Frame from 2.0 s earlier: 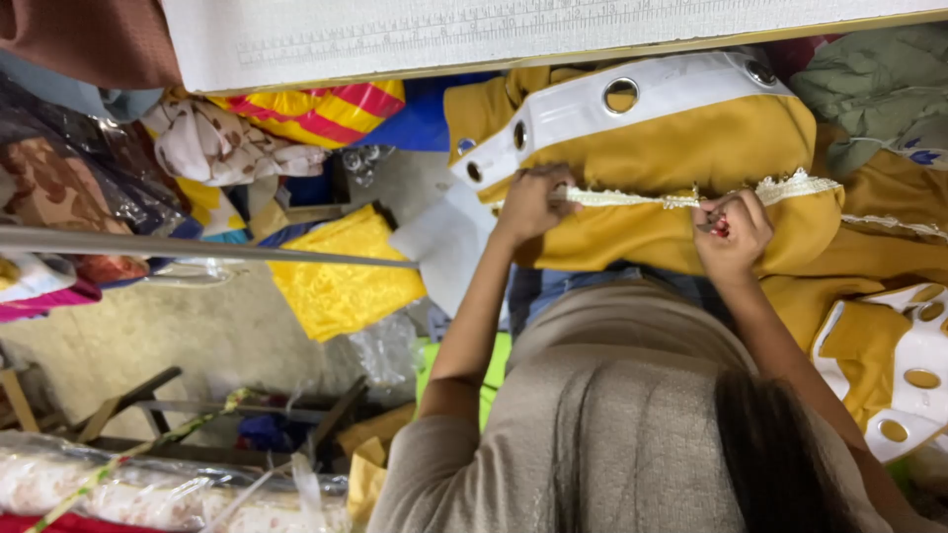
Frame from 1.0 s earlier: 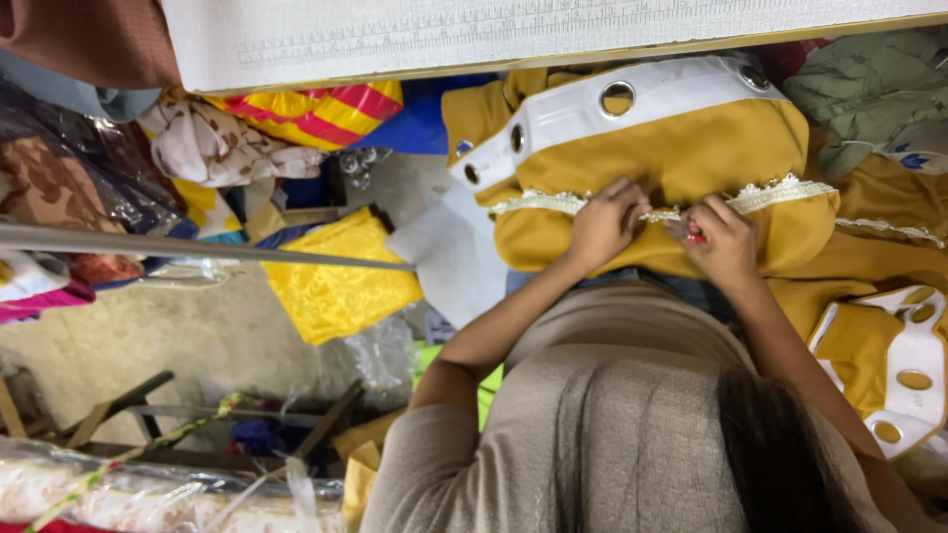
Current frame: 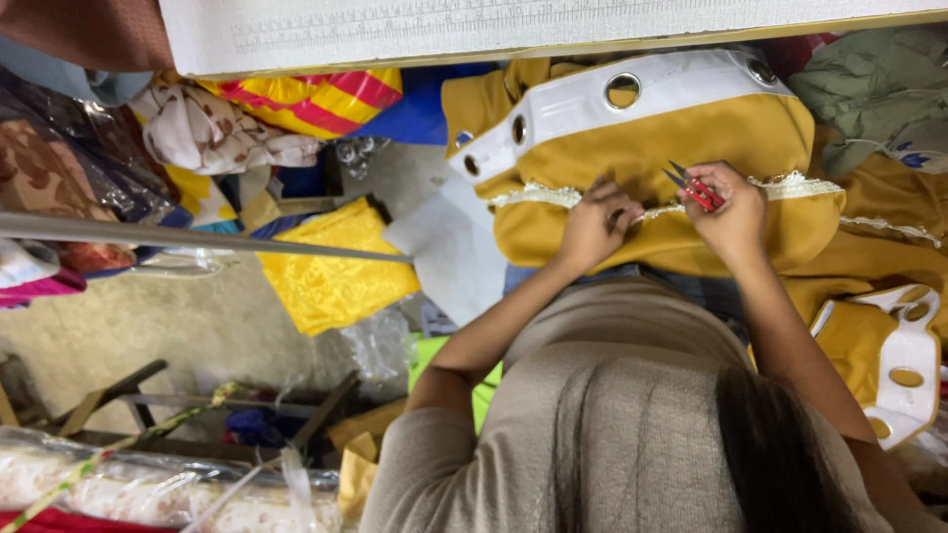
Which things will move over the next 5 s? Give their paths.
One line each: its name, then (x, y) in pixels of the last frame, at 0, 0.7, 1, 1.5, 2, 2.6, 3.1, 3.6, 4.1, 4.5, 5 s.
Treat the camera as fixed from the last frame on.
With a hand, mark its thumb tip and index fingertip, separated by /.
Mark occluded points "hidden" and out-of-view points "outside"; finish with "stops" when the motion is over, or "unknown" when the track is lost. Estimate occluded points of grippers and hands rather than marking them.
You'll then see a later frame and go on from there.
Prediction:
red thread snips: (696, 190) (691, 207) (688, 217) (678, 219) (672, 222) (674, 220) (681, 209) (678, 214) (669, 216) (675, 202) (709, 231)
left hand: (643, 211)/(640, 212) (635, 207)/(635, 211) (637, 207)/(636, 211) (639, 208)/(634, 209) (640, 209)/(636, 208) (641, 208)/(638, 209) (635, 198)/(632, 199) (635, 197)/(632, 198) (634, 201)/(631, 202) (620, 190)/(617, 187) (518, 229)/(521, 203)
right hand: (686, 200)/(687, 175) (667, 213)/(684, 202) (663, 220)/(681, 210) (662, 224)/(667, 213) (659, 229)/(662, 216) (660, 229)/(664, 213) (663, 219)/(671, 202) (661, 223)/(666, 207) (654, 222)/(655, 212) (653, 222)/(659, 189) (684, 241)/(689, 236)

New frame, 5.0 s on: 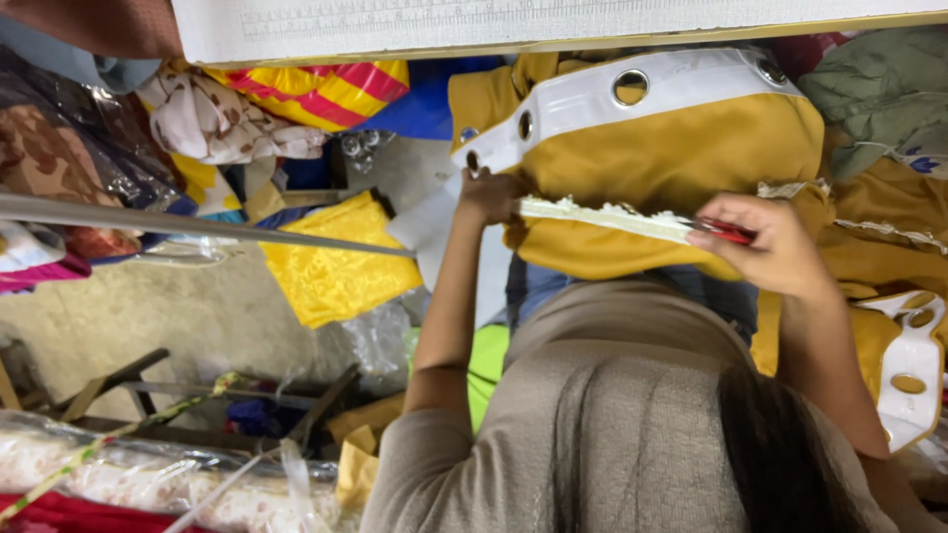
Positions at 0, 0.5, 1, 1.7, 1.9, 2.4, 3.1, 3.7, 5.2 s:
mustard yellow grommet curtain with lace trim: (659, 170) (632, 164) (662, 148) stops
red thread snips: (717, 230) (820, 193) (753, 162) (748, 173) (752, 165) (713, 163) (715, 168) (723, 163) (678, 169)
left hand: (523, 225)/(527, 198) (411, 169)/(400, 175) (664, 181)/(667, 178) (657, 175)/(671, 172) (669, 156)/(676, 152) (675, 150)/(677, 143) (680, 155)/(686, 142) (633, 175)/(631, 154) (643, 141)/(635, 141)
right hand: (691, 240)/(696, 234) (788, 201)/(797, 196) (750, 158)/(760, 148) (725, 168)/(734, 162) (732, 160)/(750, 151) (698, 158)/(720, 169) (701, 159)/(721, 174) (715, 158)/(716, 158) (662, 164)/(685, 163)

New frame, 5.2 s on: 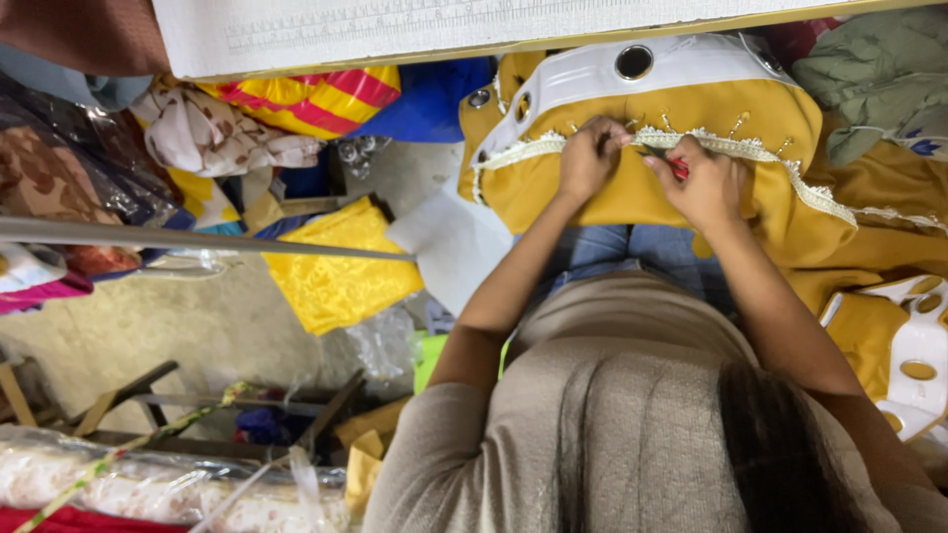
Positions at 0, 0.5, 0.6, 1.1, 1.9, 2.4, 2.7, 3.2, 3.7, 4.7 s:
red thread snips: (668, 163) (650, 156) (649, 155) (655, 156) (704, 145) (657, 157) (622, 153) (717, 128) (745, 177) (749, 160)
left hand: (632, 137)/(624, 137) (631, 136)/(623, 137) (630, 134)/(623, 137) (611, 122)/(609, 126) (606, 161)/(601, 160) (595, 137)/(589, 142) (595, 136)/(587, 140) (580, 147)/(561, 116) (566, 175)/(558, 167) (631, 157)/(641, 156)
right hand: (651, 159)/(675, 156) (639, 158)/(659, 155) (638, 159)/(659, 158) (637, 154)/(661, 152) (693, 131)/(689, 135) (635, 154)/(652, 152) (605, 155)/(631, 153) (673, 135)/(723, 120) (732, 175)/(751, 170) (713, 168)/(752, 154)

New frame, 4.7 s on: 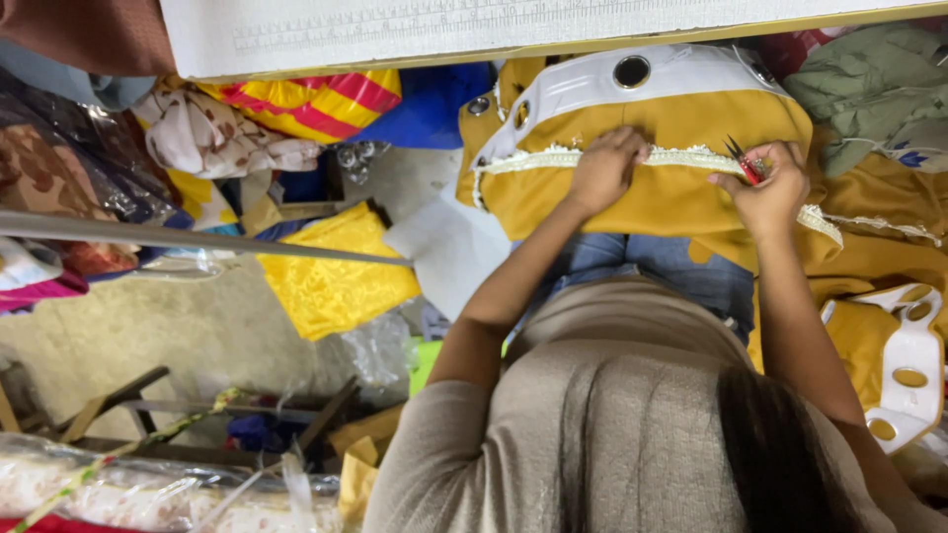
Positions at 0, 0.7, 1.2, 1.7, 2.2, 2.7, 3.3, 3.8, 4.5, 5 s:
mustard yellow grommet curtain with lace trim: (650, 147) (649, 148) (649, 148) (648, 149) (647, 149) (647, 149) (647, 148) (645, 154) (644, 158) (703, 171)
red thread snips: (745, 166) (703, 158) (712, 149) (684, 177) (684, 183) (665, 179) (682, 162) (669, 193) (833, 232) (803, 200)
left hand: (629, 161)/(640, 160) (637, 171)/(643, 172) (635, 168)/(641, 167) (637, 152)/(634, 149) (627, 172)/(629, 157) (630, 168)/(619, 176) (630, 174)/(625, 170) (557, 202)/(547, 173) (547, 211)/(547, 181) (453, 177)/(441, 169)
right hand: (709, 174)/(748, 160) (694, 150)/(701, 151) (708, 141)/(711, 148) (666, 179)/(684, 172) (662, 181)/(679, 174) (648, 178)/(662, 176) (656, 162)/(684, 128) (649, 198)/(655, 192) (771, 220)/(798, 236) unknown

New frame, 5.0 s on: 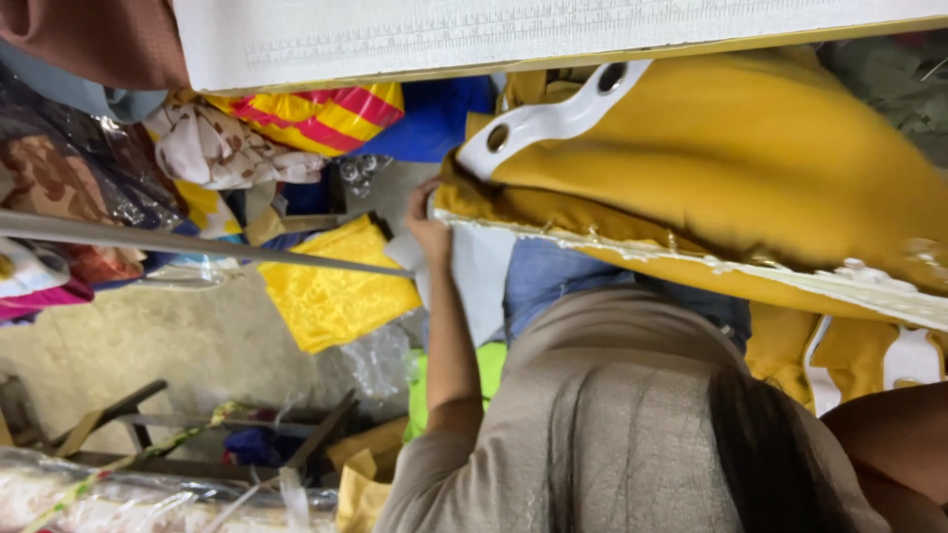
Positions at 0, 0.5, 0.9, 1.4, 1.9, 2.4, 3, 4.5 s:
mustard yellow grommet curtain with lace trim: (696, 185) (637, 217) (637, 189) stops
red thread snips: (792, 213) (773, 193) (763, 182) (726, 197) (729, 194) (726, 192) (712, 192) (690, 201)
left hand: (453, 191)/(441, 184) (313, 239)/(303, 228) (465, 182)/(447, 155) (655, 203)/(652, 199) (643, 196)/(644, 198) (643, 183)/(643, 182) (653, 184)/(643, 181) (646, 181)/(651, 183)

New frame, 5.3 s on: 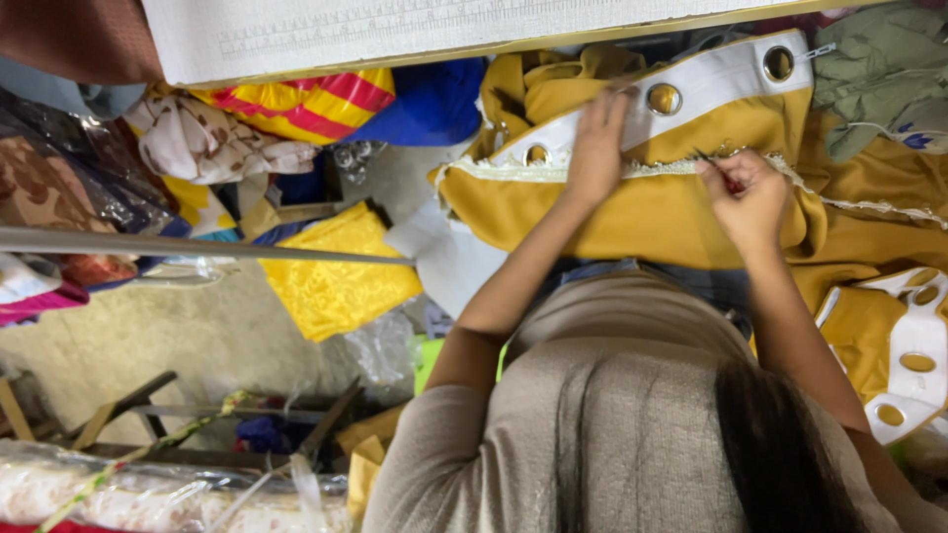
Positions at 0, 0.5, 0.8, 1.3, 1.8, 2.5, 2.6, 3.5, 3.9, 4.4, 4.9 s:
mustard yellow grommet curtain with lace trim: (641, 169) (640, 170) (642, 168) (643, 167) (641, 168) (642, 169) (642, 169) (643, 171) (641, 170) (643, 170) (669, 177)
red thread snips: (718, 172) (722, 171) (723, 175) (697, 180) (693, 184) (691, 187) (690, 187) (761, 162) (760, 164) (776, 169) hidden
left hand: (608, 156)/(631, 95) (655, 176)/(659, 172) (664, 164)/(661, 162) (653, 169)/(655, 170) (660, 168)/(655, 165) (662, 165)/(659, 159) (662, 166)/(659, 158) (465, 137)/(465, 128) (488, 187)/(467, 179) (489, 214)/(465, 227) (529, 215)/(515, 203)
right hand: (700, 163)/(711, 170) (712, 164)/(721, 173) (712, 168)/(722, 175) (691, 182)/(699, 185) (686, 187)/(695, 182) (675, 183)/(687, 182) (673, 183)/(686, 182) (727, 158)/(762, 184) (743, 168)/(753, 175) (741, 156)/(778, 180) unknown

